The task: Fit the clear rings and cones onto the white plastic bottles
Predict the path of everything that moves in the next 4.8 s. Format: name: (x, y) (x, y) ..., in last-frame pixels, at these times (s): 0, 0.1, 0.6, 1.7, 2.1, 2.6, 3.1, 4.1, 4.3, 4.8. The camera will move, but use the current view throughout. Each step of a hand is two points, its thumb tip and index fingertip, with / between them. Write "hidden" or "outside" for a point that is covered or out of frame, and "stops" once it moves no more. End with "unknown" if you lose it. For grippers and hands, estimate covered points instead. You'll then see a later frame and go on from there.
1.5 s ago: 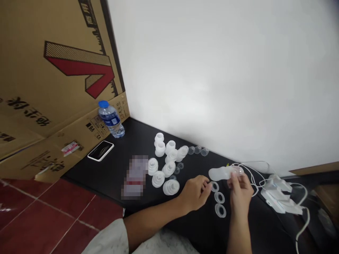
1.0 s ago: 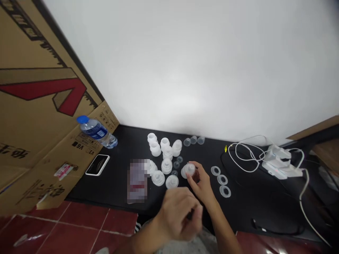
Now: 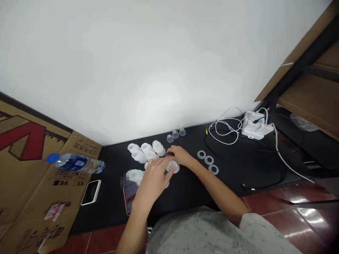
white bottle with clear cap: (173, 167) (170, 167) (109, 164) (138, 166) stops
clear pointed cone: (169, 153) (171, 154) (179, 154) (183, 165) (185, 168) (193, 177) (188, 176) (192, 174) stops
clear ring: (201, 155) (201, 155) (201, 155) (201, 155) (201, 155) (201, 155) (198, 156) (192, 176) stops
left hand: (173, 166)/(176, 160) (170, 166)/(171, 159) (103, 163)/(92, 157) (139, 163)/(136, 159) (116, 170)/(115, 165) (193, 181)/(192, 174) (188, 175)/(189, 174) (191, 176)/(190, 175) (191, 176)/(191, 173) (190, 177)/(193, 175)
right hand: (168, 156)/(166, 156) (169, 155)/(168, 156) (181, 152)/(181, 154) (186, 164)/(185, 166) (188, 167)/(188, 168) (193, 171)/(194, 175) (197, 156)/(194, 152) (193, 177)/(189, 172) (193, 176)/(189, 171) (194, 175)/(192, 173)

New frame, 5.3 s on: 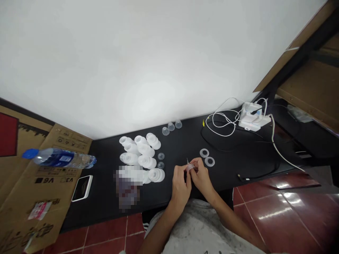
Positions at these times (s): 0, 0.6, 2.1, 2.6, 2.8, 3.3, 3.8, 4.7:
clear pointed cone: (189, 165) (191, 166) (188, 165) (183, 165) (183, 167) (185, 166) (183, 165) (176, 166)
clear ring: (190, 167) (192, 168) (189, 168) (184, 167) (184, 169) (185, 168) (183, 167) (179, 165)
white plastic bottle: (140, 142) (140, 142) (140, 142) (140, 142) (140, 142) (141, 143) (138, 126) (190, 167)
left hand: (187, 171)/(190, 168) (187, 172)/(192, 166) (186, 170)/(188, 168) (184, 169)/(185, 162) (182, 168)/(185, 163) (182, 170)/(187, 164) (181, 170)/(184, 162) (181, 167)/(176, 159)
right hand: (190, 167)/(191, 164) (192, 167)/(189, 165) (192, 168)/(188, 163) (187, 167)/(184, 162) (181, 162)/(179, 155) (130, 140)/(138, 134) (137, 129)/(138, 122) (189, 173)/(183, 161)

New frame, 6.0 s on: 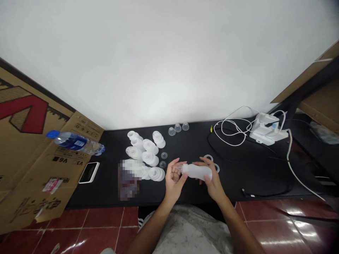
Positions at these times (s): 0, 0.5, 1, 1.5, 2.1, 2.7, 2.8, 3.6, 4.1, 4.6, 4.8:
clear pointed cone: (179, 169) (176, 167) (178, 169) (177, 168) (177, 171) (182, 154) (180, 155) (183, 154) (193, 159) stops
clear ring: (184, 169) (182, 169) (184, 170) (184, 170) (183, 172) (183, 160) (180, 161) (182, 161) (192, 165) stops
white plastic bottle: (199, 171) (197, 172) (199, 172) (198, 174) (197, 176) (184, 175) (182, 175) (182, 175) (187, 180) stops
clear dome cap: (185, 126) (185, 126) (185, 126) (185, 126) (185, 126) (185, 126) (185, 126) (192, 147) (193, 160) (191, 164) (192, 163)
left hand: (186, 172)/(178, 160) (184, 170)/(178, 163) (185, 173)/(176, 159) (185, 173)/(186, 169) (187, 177)/(187, 168) (180, 171)/(183, 165) (177, 171)/(182, 164) (176, 170)/(179, 164) (184, 175)/(182, 167) stops
right hand: (204, 173)/(199, 161) (198, 174)/(196, 167) (199, 172)/(200, 170) (199, 174)/(199, 173) (197, 180)/(197, 174) (195, 170)/(193, 181) (195, 156)/(194, 161) (190, 145)/(195, 141) (184, 171)/(191, 153) (183, 172)/(190, 157) (187, 167)/(192, 157)

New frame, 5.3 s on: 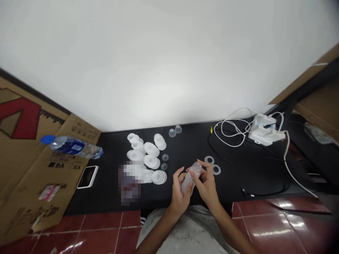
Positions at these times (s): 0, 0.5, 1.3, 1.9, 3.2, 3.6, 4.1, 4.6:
clear pointed cone: (197, 167) (197, 178) (166, 198) (153, 186) stops
clear ring: (194, 171) (195, 181) (167, 198) (154, 185) stops
white plastic bottle: (188, 182) (188, 190) (166, 198) (155, 186) stops
clear dome cap: (197, 168) (199, 177) (169, 197) (154, 185) stops
clear pointed cone: (164, 167) (164, 167) (188, 159) (187, 162) (184, 165) (183, 165) (194, 172) (197, 172)
clear ring: (209, 160) (209, 160) (209, 160) (209, 160) (190, 173) (188, 181) (181, 176) (182, 176)
left hand: (189, 182)/(182, 169) (195, 198)/(191, 174) (174, 200)/(165, 188) (159, 186)/(149, 185) (184, 186)/(184, 175) (188, 186)/(191, 181) (177, 177)/(179, 177) (178, 177)/(180, 172)
right hand: (191, 172)/(197, 162) (196, 155)/(190, 158) (187, 159)/(189, 159) (188, 162)/(186, 161) (188, 174)/(187, 171) (184, 165)/(182, 163) (194, 167)/(197, 165) (200, 163)/(195, 169)

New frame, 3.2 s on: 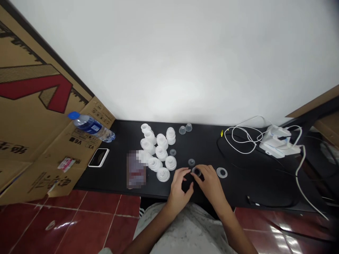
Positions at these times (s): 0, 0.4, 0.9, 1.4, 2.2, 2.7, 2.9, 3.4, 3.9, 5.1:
clear pointed cone: (191, 162) (191, 162) (202, 170) (205, 171) (192, 171) stops
clear ring: (197, 171) (194, 178) (188, 172) (189, 172) (191, 172) stops
left hand: (190, 182)/(191, 171) (193, 183)/(197, 178) (185, 172)/(185, 173) (186, 172)/(187, 168) (190, 176)/(190, 169) (190, 178)/(192, 170) stops
right hand: (195, 171)/(194, 169) (192, 163)/(190, 160) (203, 165)/(205, 165) (210, 162)/(202, 168) (193, 171)/(196, 172) (194, 172)/(193, 171) (193, 173)/(194, 173) (194, 174)/(195, 174) (193, 173)/(193, 170) (194, 174)/(189, 168)

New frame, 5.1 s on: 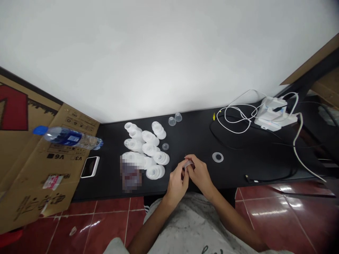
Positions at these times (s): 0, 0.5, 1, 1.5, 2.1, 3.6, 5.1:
clear pointed cone: (188, 162) (189, 163) (190, 160) (191, 160) (192, 159) (201, 121) (191, 132)
clear ring: (189, 164) (189, 165) (191, 162) (192, 163) (193, 162) (195, 126) (183, 136)
white plastic bottle: (130, 127) (130, 127) (130, 127) (130, 127) (129, 129) (170, 141) (162, 144)
left hand: (185, 170)/(189, 161) (186, 170)/(190, 163) (188, 172)/(191, 159) (153, 189)/(162, 181) (127, 130)/(131, 123) (183, 146)/(176, 128) (171, 150)/(171, 127)
right hand: (190, 164)/(184, 159) (191, 167)/(183, 158) (191, 163)/(184, 157) (191, 163)/(186, 159) (192, 162)/(188, 159) (193, 140)/(187, 117) (181, 150)/(173, 127)

